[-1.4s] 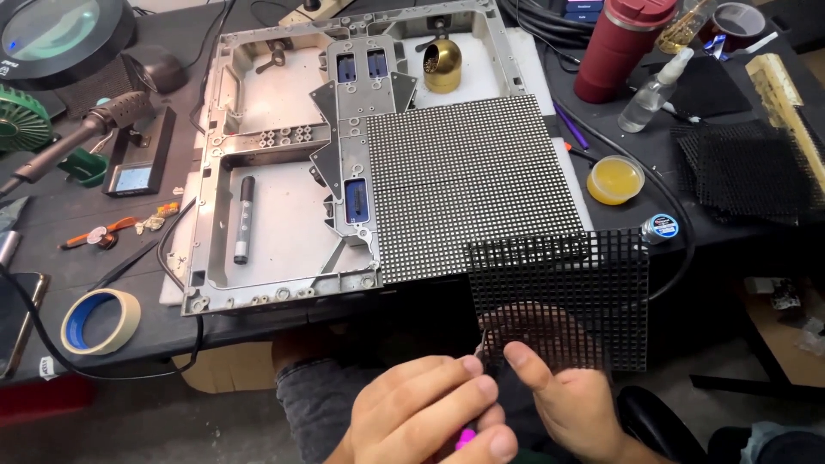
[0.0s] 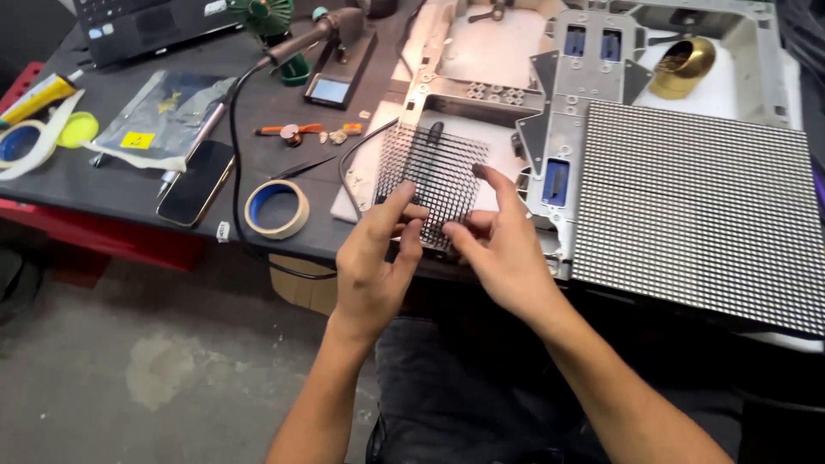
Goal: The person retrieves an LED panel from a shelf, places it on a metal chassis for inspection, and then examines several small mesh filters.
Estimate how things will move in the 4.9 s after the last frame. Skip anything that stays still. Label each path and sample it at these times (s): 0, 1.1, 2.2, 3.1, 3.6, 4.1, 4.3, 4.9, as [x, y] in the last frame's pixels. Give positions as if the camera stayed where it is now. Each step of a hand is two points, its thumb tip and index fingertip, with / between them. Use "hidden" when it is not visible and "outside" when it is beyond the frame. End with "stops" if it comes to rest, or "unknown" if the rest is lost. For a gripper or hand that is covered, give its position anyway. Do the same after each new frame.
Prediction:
left hand: [417, 224]/[409, 183] [422, 216]/[416, 175] [454, 218]/[465, 178] [454, 229]/[475, 197] [444, 221]/[459, 184] [445, 218]/[451, 182] [442, 214]/[444, 173] [440, 222]/[437, 179]
right hand: [450, 226]/[484, 169] [443, 220]/[479, 152] [451, 232]/[470, 160] [440, 233]/[442, 223] [442, 235]/[436, 214] stops

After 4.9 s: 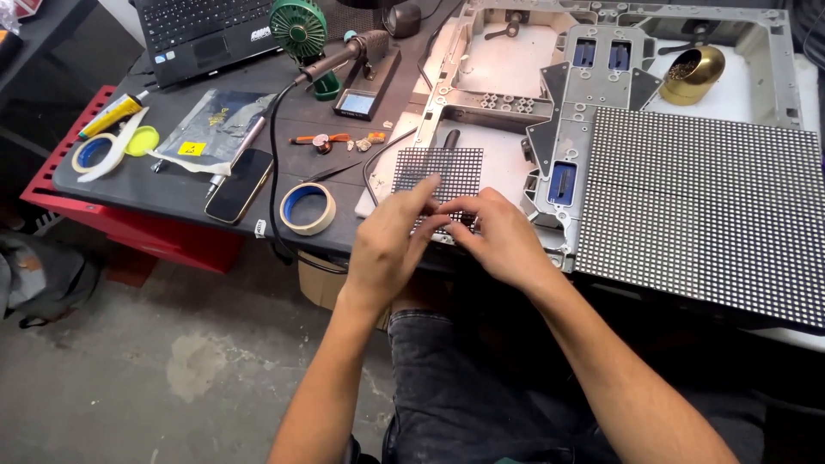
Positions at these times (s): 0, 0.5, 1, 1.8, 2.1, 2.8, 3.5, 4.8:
small black plastic mesh grid: [437, 186] [437, 186] [438, 187] [443, 179] [462, 188] [506, 396] [525, 413] [578, 428]
thin craft knife with magenta collar: hidden hidden [424, 212] [320, 176] [370, 163] [370, 170] [370, 178] [370, 178]
left hand: [440, 214]/[435, 175] [437, 210]/[427, 171] [429, 224]/[430, 205] [345, 178]/[339, 185] [378, 174]/[370, 175] [370, 186]/[365, 180] [509, 377]/[511, 367] [576, 446]/[565, 447]
right hand: [449, 230]/[440, 212] [451, 231]/[442, 212] [450, 228]/[440, 211] [467, 216]/[455, 197] [494, 241]/[517, 213] [530, 357]/[543, 334] [554, 388]/[546, 369] [582, 448]/[624, 450]

